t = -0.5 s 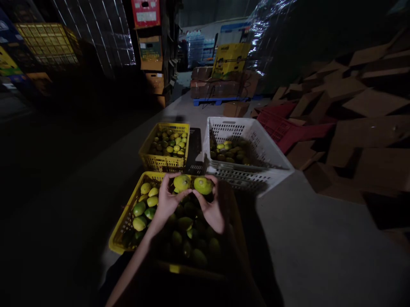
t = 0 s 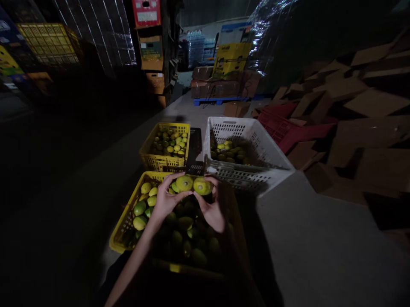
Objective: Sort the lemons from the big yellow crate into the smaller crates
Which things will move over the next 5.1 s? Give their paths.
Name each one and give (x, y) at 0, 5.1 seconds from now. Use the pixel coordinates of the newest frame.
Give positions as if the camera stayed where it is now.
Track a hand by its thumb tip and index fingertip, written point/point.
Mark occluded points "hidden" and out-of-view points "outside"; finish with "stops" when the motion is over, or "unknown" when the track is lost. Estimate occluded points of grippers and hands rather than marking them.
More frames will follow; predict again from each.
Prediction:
yellow lemon: (184, 183) (152, 186)
left hand: (191, 192)/(184, 175) (149, 174)/(150, 170)

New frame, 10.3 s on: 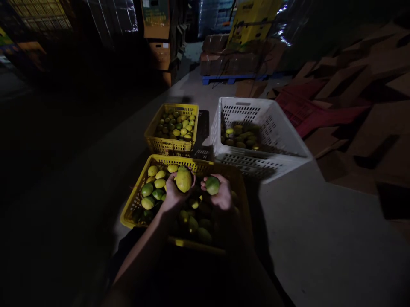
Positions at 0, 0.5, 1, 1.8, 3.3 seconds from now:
yellow lemon: (184, 180) (183, 180) (181, 177) (181, 174) (212, 166)
green lemon: (213, 185) (208, 185) (202, 179) (198, 170) (182, 163)
left hand: (180, 171)/(182, 164) (181, 171)/(183, 165) (175, 166)/(181, 164) (178, 167)/(181, 161) (187, 168)/(179, 154)
right hand: (210, 172)/(212, 177) (203, 176)/(205, 177) (202, 171)/(202, 172) (199, 166)/(205, 173) (203, 172)/(212, 157)

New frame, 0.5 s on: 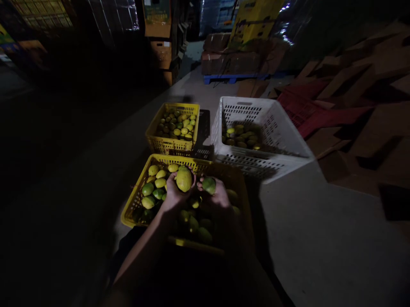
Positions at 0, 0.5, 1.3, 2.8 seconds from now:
yellow lemon: (184, 180) (182, 177) (181, 174) (213, 166)
green lemon: (209, 185) (203, 179) (199, 170) (183, 163)
left hand: (181, 171)/(183, 164) (176, 165)/(182, 163) (179, 166)/(182, 161) (188, 168)/(180, 154)
right hand: (203, 176)/(205, 177) (203, 171)/(203, 172) (200, 166)/(206, 173) (204, 171)/(213, 157)

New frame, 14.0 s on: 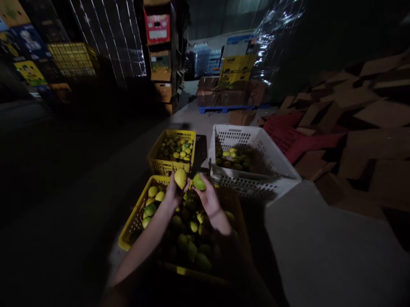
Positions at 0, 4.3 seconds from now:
pale yellow lemon: (181, 178) (225, 171)
left hand: (178, 173)/(181, 172) (216, 156)/(218, 159)
right hand: (199, 176)/(200, 177) (217, 212)/(218, 207)

